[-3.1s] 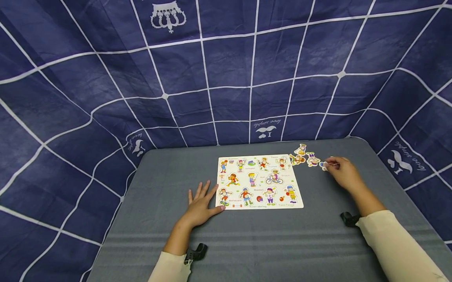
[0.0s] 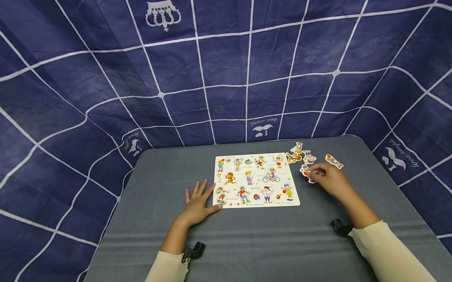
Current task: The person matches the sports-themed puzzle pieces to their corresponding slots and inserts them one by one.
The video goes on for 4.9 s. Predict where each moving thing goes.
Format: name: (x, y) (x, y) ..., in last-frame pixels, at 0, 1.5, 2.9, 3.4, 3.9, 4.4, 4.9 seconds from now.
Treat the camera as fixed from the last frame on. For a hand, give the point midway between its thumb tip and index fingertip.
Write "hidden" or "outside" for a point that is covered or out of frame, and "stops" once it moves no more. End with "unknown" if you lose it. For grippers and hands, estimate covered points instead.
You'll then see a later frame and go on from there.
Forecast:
table tennis player puzzle piece: (307, 173) (288, 191) stops
right hand: (309, 174) (288, 193) (287, 194) (291, 183) (298, 173) (308, 166) (321, 162)

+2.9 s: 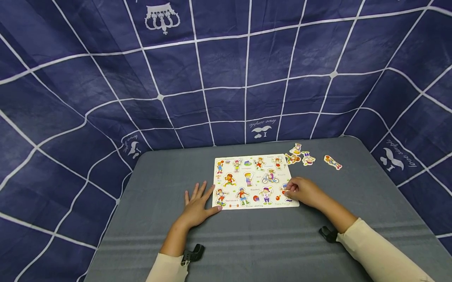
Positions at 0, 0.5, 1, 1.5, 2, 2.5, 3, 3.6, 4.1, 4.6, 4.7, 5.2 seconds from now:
right hand: (287, 195) (290, 184) (297, 174) (307, 167) (320, 163) (330, 161) stops

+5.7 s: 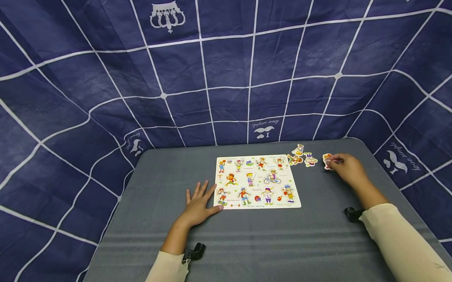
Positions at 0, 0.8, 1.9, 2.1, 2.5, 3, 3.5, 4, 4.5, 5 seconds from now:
basketball player puzzle piece: (328, 161) (317, 160) (290, 163) (285, 163) (275, 165) (263, 165) (251, 166) (241, 166) (232, 167) (225, 167)
right hand: (329, 162) (318, 161) (290, 164) (285, 165) (274, 166) (260, 166) (249, 167) (239, 167) (228, 167) (222, 169)

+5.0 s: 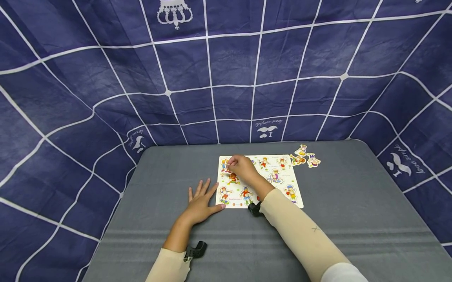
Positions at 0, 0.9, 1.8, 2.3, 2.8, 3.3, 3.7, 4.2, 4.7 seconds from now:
right hand: (225, 168) (220, 166) (219, 166) (219, 166) (221, 165) (232, 158) (244, 156) (259, 153) (279, 151)

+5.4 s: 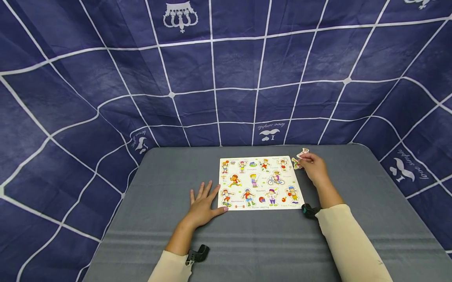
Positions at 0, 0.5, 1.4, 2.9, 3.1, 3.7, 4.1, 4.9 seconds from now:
runner puzzle piece with yellow shirt: (298, 164) (298, 164) (298, 163) (290, 158) (285, 158) (271, 160) (260, 165) (241, 174)
right hand: (300, 159) (301, 162) (300, 164) (292, 157) (287, 157) (272, 161) (259, 165) (240, 175)

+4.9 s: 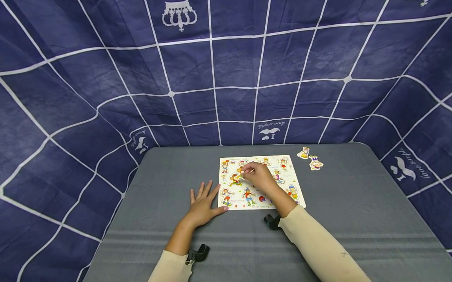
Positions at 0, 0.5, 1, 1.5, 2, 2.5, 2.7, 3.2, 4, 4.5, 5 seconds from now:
right hand: (240, 174) (233, 180) (232, 181) (232, 181) (232, 182) (232, 180) (235, 179) (252, 167) (286, 162) (299, 159) (309, 158)

